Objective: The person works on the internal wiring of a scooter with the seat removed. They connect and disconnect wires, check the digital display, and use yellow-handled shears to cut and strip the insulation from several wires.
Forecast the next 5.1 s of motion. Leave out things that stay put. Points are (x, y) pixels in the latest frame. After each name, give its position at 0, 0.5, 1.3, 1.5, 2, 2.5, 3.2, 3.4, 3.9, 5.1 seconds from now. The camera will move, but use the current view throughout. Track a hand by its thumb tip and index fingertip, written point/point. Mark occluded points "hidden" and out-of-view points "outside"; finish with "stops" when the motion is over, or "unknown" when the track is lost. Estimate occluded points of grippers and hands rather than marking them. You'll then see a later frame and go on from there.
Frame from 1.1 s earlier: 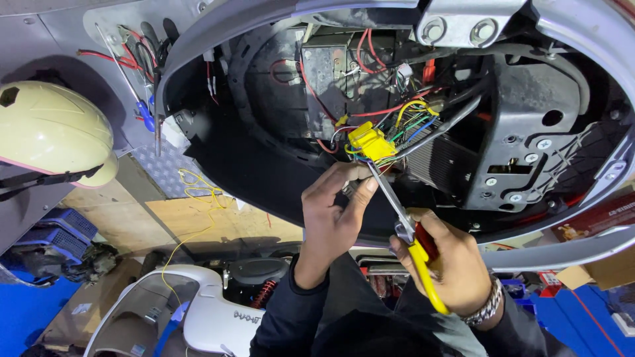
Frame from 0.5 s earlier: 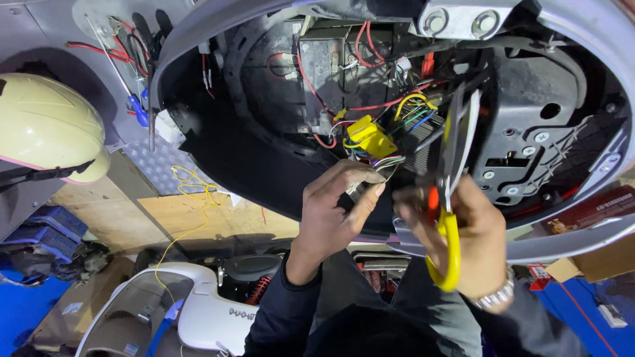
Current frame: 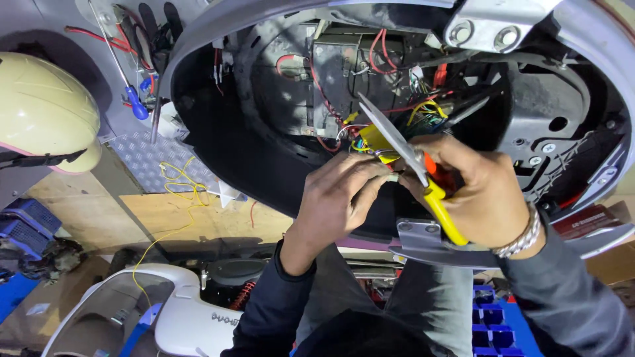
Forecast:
yellow-handled shears: (425, 180) (422, 159) (421, 242) (424, 242) (419, 244) (422, 245) (427, 244) (427, 243) (427, 243) (423, 235)
grey-sheathed wire bundle: (385, 162) (387, 154) (391, 160) (391, 159) (389, 159) (397, 166) (397, 167) (397, 167) (397, 166) (392, 156)
left hand: (387, 175)/(387, 168) (386, 175)/(391, 166) (377, 177)/(377, 171) (376, 175)/(376, 170) (379, 175)/(376, 168) (391, 179)/(388, 176) (407, 198)/(369, 193) (407, 198)/(366, 192) (405, 199)/(366, 191) (379, 175)/(377, 171)
right hand: (398, 184)/(403, 155) (397, 177)/(408, 144) (402, 252)/(404, 241) (406, 251)/(400, 236) (404, 249)/(403, 230) (407, 247)/(408, 234) (408, 249)/(406, 244) (410, 248)/(408, 242) (409, 249)/(409, 246) (406, 239)/(406, 233)

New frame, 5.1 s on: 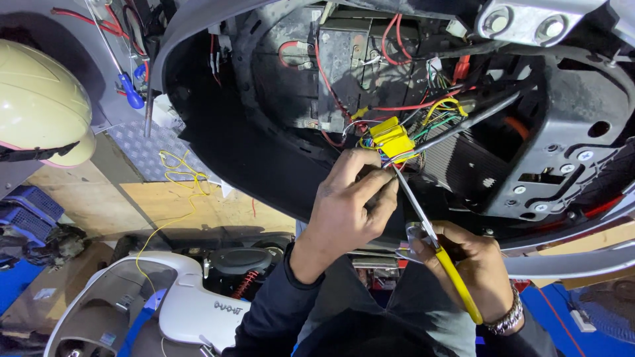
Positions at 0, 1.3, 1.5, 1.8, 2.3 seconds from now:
yellow-handled shears: (436, 242) (452, 256) (452, 273) (297, 278) (156, 150)
grey-sheathed wire bundle: (405, 157) (402, 145) (399, 147) (376, 131) (376, 131)
left hand: (393, 182)/(391, 176) (383, 177)/(384, 162) (379, 194)/(378, 176) outside/(257, 259) (178, 166)/(160, 158)
right hand: (417, 246)/(417, 239) (434, 269)/(427, 258) (432, 289)/(429, 276) (280, 299)/(299, 254) (183, 232)/(194, 205)

